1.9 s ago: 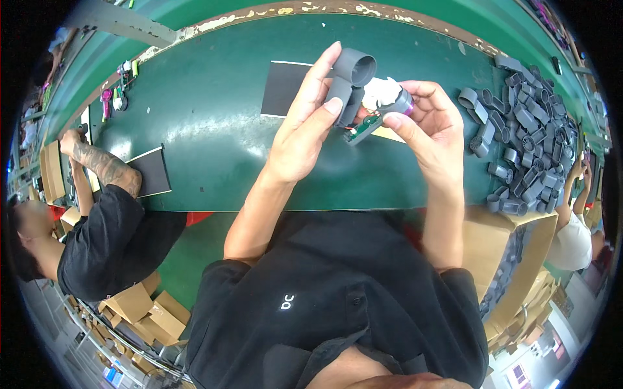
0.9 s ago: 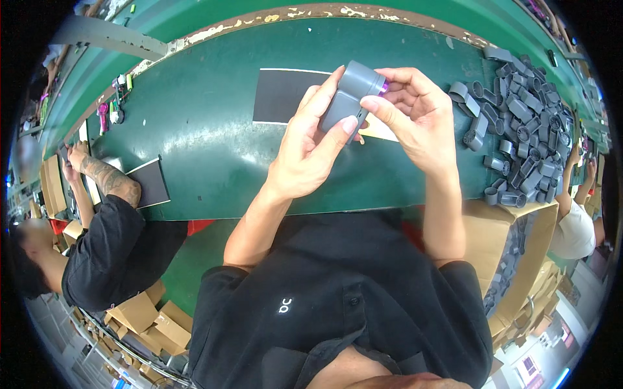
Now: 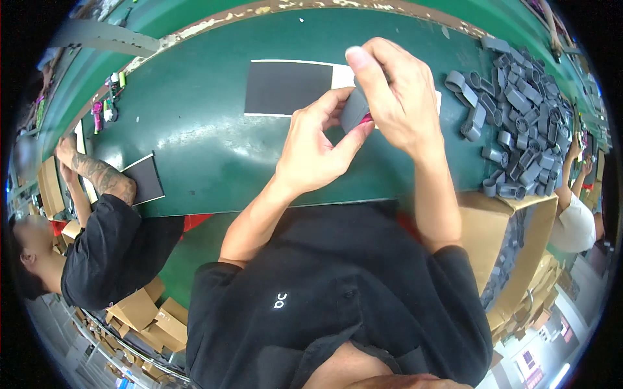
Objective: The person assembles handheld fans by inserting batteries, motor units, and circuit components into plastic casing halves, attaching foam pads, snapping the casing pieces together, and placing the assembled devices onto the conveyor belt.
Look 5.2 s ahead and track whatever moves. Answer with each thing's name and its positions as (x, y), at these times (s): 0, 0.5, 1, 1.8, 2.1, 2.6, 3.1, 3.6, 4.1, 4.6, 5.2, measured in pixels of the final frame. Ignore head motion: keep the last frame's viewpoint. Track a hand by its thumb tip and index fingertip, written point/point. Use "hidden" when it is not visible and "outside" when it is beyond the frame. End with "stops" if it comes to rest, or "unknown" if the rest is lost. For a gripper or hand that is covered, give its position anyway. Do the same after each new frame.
gray fan casing shell: (356, 107) (252, 16) outside outside outside outside outside stops
purple fan front with motor and circuit board: (367, 118) (290, 46) (260, 27) outside outside outside hidden hidden hidden hidden hidden
left hand: (370, 127)/(360, 94) (302, 69)/(301, 49) (275, 48)/(275, 32) (289, 15)/outside (293, 4)/outside outside (312, 3)/outside (282, 32)/(265, 49) (287, 30)/(270, 44) stops
right hand: (350, 57)/(363, 68) (512, 288)/(588, 293) (502, 204)/(571, 188) (262, 172)/(264, 171) (258, 172)/(262, 171) (256, 172)/(262, 171) (255, 172)/(262, 172) (267, 169)/(271, 169) (269, 165)/(272, 166) (272, 161)/(273, 165) (270, 159)/(272, 163)

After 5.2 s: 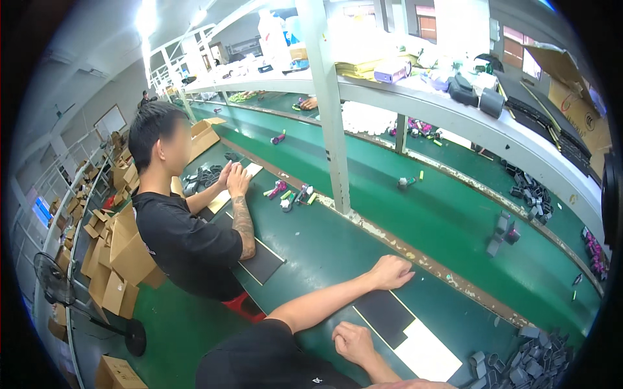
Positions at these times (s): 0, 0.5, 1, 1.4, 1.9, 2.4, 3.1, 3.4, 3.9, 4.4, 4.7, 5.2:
left hand: (412, 274)/(397, 274) (412, 271)/(399, 272) (414, 271)/(401, 270) (413, 273)/(401, 272) (419, 276)/(407, 274) (410, 274)/(396, 274) (404, 268)/(391, 268) (405, 266)/(391, 266) (407, 263)/(393, 262) (402, 259)/(388, 256) (401, 259)/(388, 256) (401, 266)/(394, 262)
right hand: (339, 335)/(337, 337) (341, 332)/(338, 335) (344, 330)/(342, 333) (344, 332)/(342, 335) (344, 334)/(343, 335) (335, 334)/(336, 335) (329, 329)/(332, 330) (330, 324)/(333, 327) (329, 318)/(334, 320) (322, 316)/(329, 312) stops

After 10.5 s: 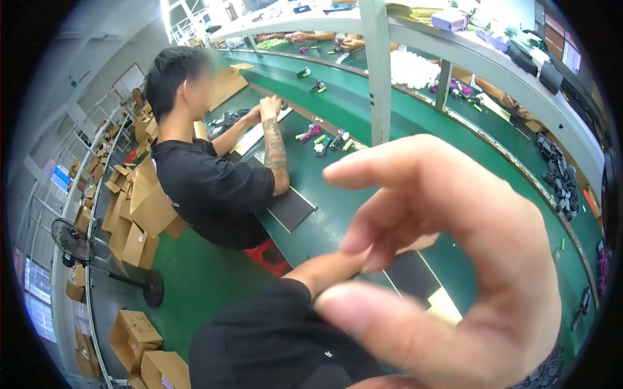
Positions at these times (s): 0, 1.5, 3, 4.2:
fan motor unit with white blades and green battery: (341, 140) (341, 140) (429, 259) (470, 358)
left hand: (317, 224)/(333, 156) (432, 212)/(431, 211) (432, 264)/(438, 253) (492, 340)/(506, 327)
right hand: (346, 184)/(352, 129) (345, 300)/(350, 299) (425, 290)/(435, 278) (462, 380)/(466, 379)

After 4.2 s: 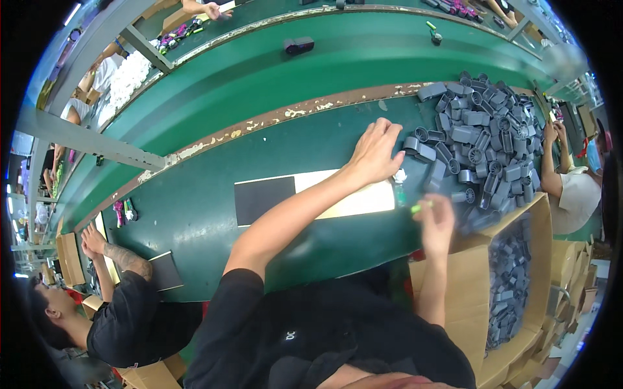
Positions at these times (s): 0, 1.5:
fan motor unit with white blades and green battery: (401, 187) (287, 186)
gray fan casing shell: (419, 149) (264, 173)
left hand: (401, 152)/(399, 129) (292, 178)/(278, 161)
right hand: (423, 202)/(426, 196) (291, 179)/(301, 172)

